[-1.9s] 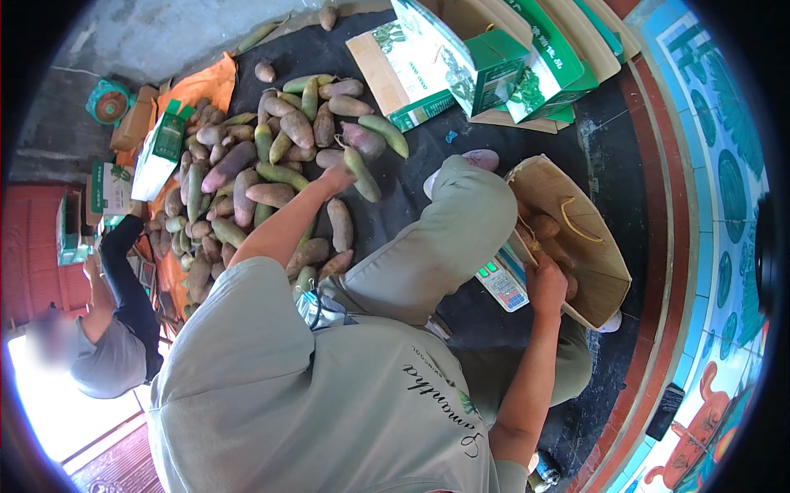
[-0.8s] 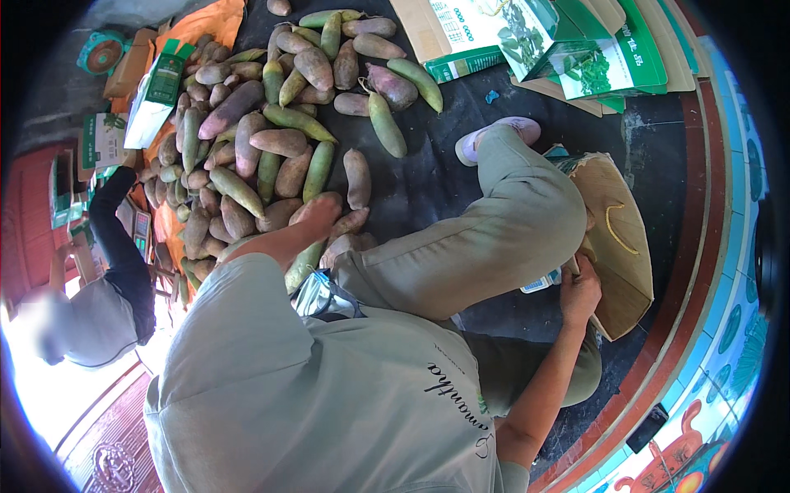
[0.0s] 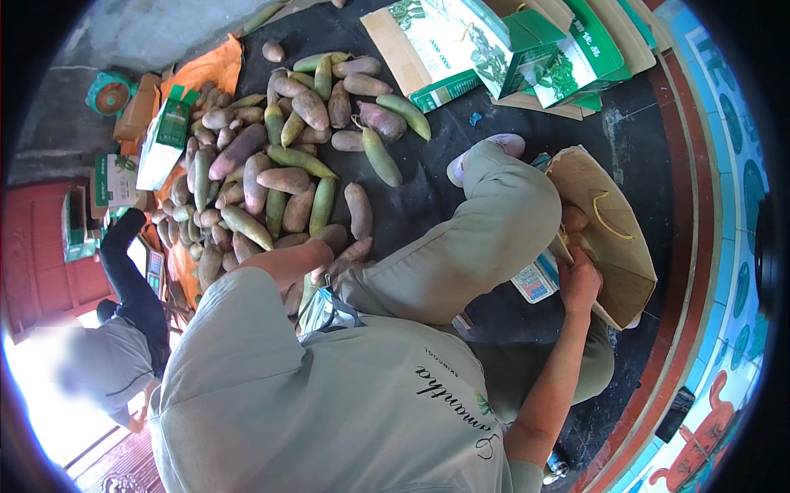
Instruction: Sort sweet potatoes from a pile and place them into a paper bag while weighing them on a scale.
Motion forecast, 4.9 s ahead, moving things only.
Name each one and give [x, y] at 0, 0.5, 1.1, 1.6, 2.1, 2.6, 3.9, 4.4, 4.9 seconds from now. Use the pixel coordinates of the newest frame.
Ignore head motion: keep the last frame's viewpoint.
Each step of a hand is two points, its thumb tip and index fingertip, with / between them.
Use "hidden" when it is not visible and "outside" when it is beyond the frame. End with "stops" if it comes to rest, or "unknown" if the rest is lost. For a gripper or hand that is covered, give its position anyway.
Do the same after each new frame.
long green sweet potato: [310, 286] [355, 225] [536, 101] [595, 229] [560, 202] stops
pinkish-brown sweet potato: [358, 210] [358, 210] [358, 210] [358, 210] [358, 210] [358, 210] [358, 210] [365, 220] [367, 230]
left hand: [325, 270]/[338, 252] [347, 211]/[343, 182] [489, 92]/[462, 51] [601, 208]/[606, 170] [472, 119]/[460, 110] [369, 193]/[361, 186] [357, 206]/[358, 190] [358, 208]/[357, 196] [357, 235]/[351, 218]

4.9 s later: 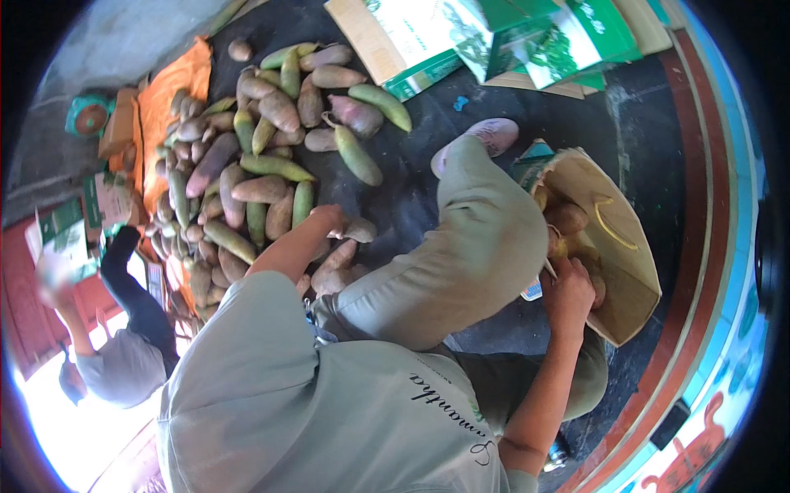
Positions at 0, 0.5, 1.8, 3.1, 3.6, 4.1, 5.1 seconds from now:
pinkish-brown sweet potato: [354, 229] [375, 161] [575, 230] stops
large brown sweet potato: [308, 255] [308, 255] [308, 255] [329, 200] [547, 138] [602, 261] [600, 246]
left hand: [343, 237]/[336, 218] [365, 170]/[345, 154] [331, 175]/[325, 169] [330, 206]/[320, 212] [531, 148]/[501, 98] [621, 247]/[616, 220] [355, 237]/[355, 218]
right hand: [546, 272]/[561, 268] [545, 277]/[561, 279] [556, 270]/[566, 271] [554, 269]/[564, 266] [551, 260]/[556, 258] [546, 260]/[553, 253] [554, 272]/[564, 270]

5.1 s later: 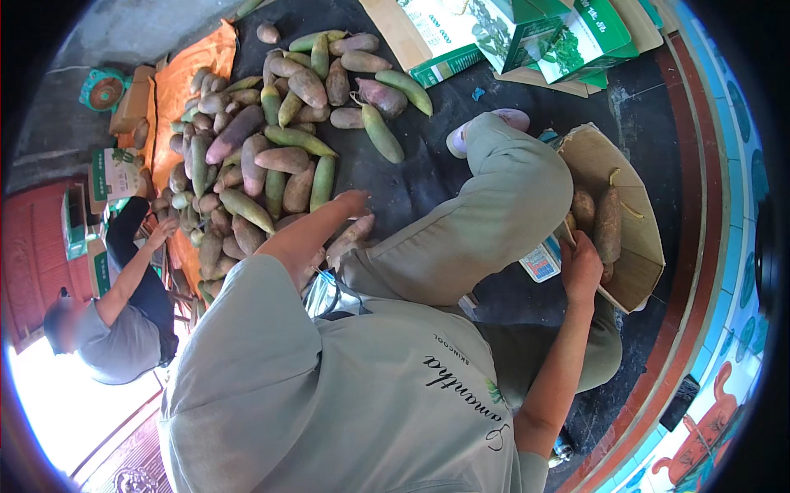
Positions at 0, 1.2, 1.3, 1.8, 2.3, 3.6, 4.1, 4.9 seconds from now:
plump tan sweet potato: [351, 238] [342, 247] [339, 247] [342, 219] [345, 187] [601, 203] [581, 188] [581, 188]
left hand: [371, 214]/[371, 198] [356, 236]/[363, 228] [354, 238]/[360, 231] [334, 245]/[338, 239] [346, 197]/[331, 188] [613, 186]/[594, 174] [510, 88]/[496, 89] [415, 104]/[415, 90]
right hand: [566, 243]/[576, 241] [566, 246]/[576, 240] [566, 246]/[575, 239] [561, 240]/[570, 237] [560, 239]/[569, 235] [549, 230]/[559, 224] [550, 232]/[557, 228] [598, 258]/[602, 260]

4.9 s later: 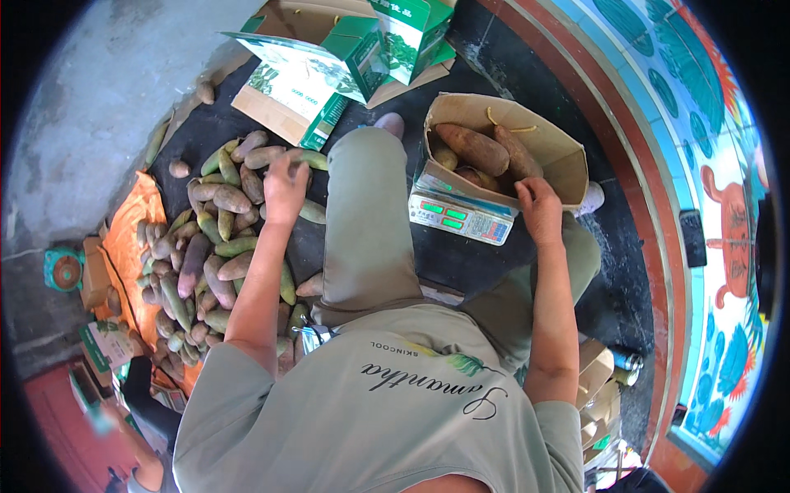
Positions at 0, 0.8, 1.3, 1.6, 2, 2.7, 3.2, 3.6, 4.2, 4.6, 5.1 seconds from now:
brown paper bag with yellow handles: [505, 153] [488, 159] [512, 147] [511, 149] [512, 151] [513, 150] [515, 150] [516, 149] stops
left hand: [308, 167]/[303, 157] [431, 135]/[431, 118] [456, 156]/[456, 137] [451, 152]/[455, 135] [474, 159]/[471, 147] [479, 144]/[472, 141] [490, 147]/[481, 146] [501, 151]/[493, 150] [503, 154]/[494, 152] unknown
right hand: [521, 187]/[527, 187] [602, 152]/[589, 160] [577, 178]/[576, 184] [555, 137]/[558, 126] [534, 130]/[533, 120] [530, 136]/[535, 117] [532, 139]/[538, 119] [533, 140]/[540, 120] [562, 240]/[575, 234] [478, 297]/[478, 293] [474, 305]/[475, 301]

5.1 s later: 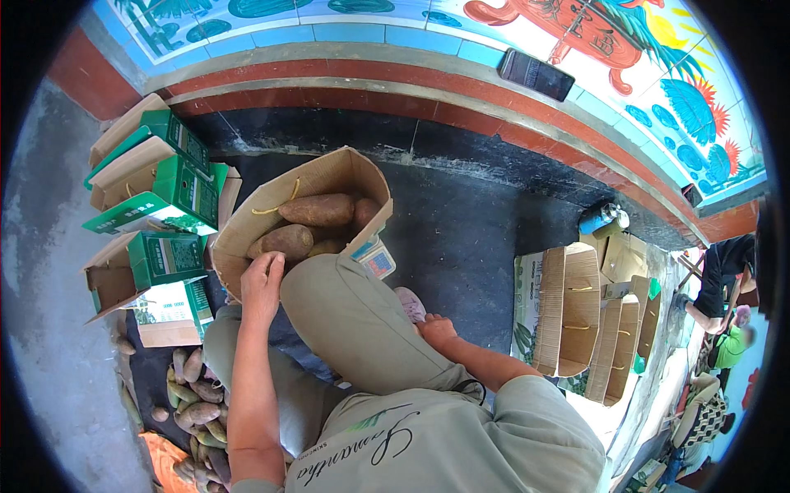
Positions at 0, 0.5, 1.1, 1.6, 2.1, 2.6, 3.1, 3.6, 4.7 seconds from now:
left hand: [282, 257]/[282, 258] [294, 270]/[291, 266] [292, 284]/[291, 272] [289, 289]/[287, 276] [290, 292]/[288, 277] [288, 297]/[288, 281] stops
right hand: [425, 332]/[425, 327] [428, 340]/[430, 337] [432, 339]/[431, 336] [435, 347]/[433, 341] [430, 338]/[433, 333] stops

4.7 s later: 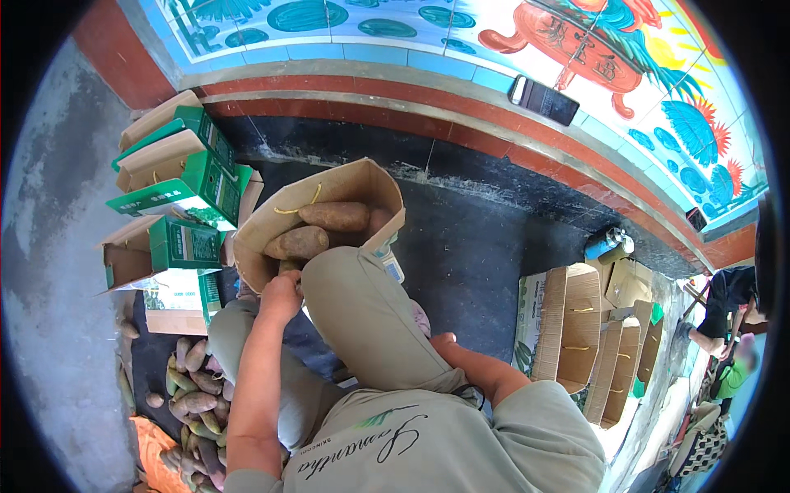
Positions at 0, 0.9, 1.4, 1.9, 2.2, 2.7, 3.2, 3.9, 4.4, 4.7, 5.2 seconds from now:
left hand: [303, 287]/[305, 278] [294, 282]/[295, 278] [294, 281]/[295, 279] [293, 281]/[293, 277] [292, 282]/[294, 278] [292, 283]/[293, 279] [291, 282]/[293, 278] [291, 284]/[293, 278] [292, 283]/[293, 278] [290, 283]/[291, 279] [285, 282]/[285, 276]
right hand: [430, 354]/[435, 348] [431, 350]/[435, 343] [429, 350]/[434, 345] [423, 345]/[430, 339] [427, 346]/[432, 339] [431, 346]/[435, 341] [425, 349]/[431, 344] [430, 347]/[433, 343] [426, 347]/[432, 343] [427, 343]/[433, 340] [432, 333]/[428, 329]

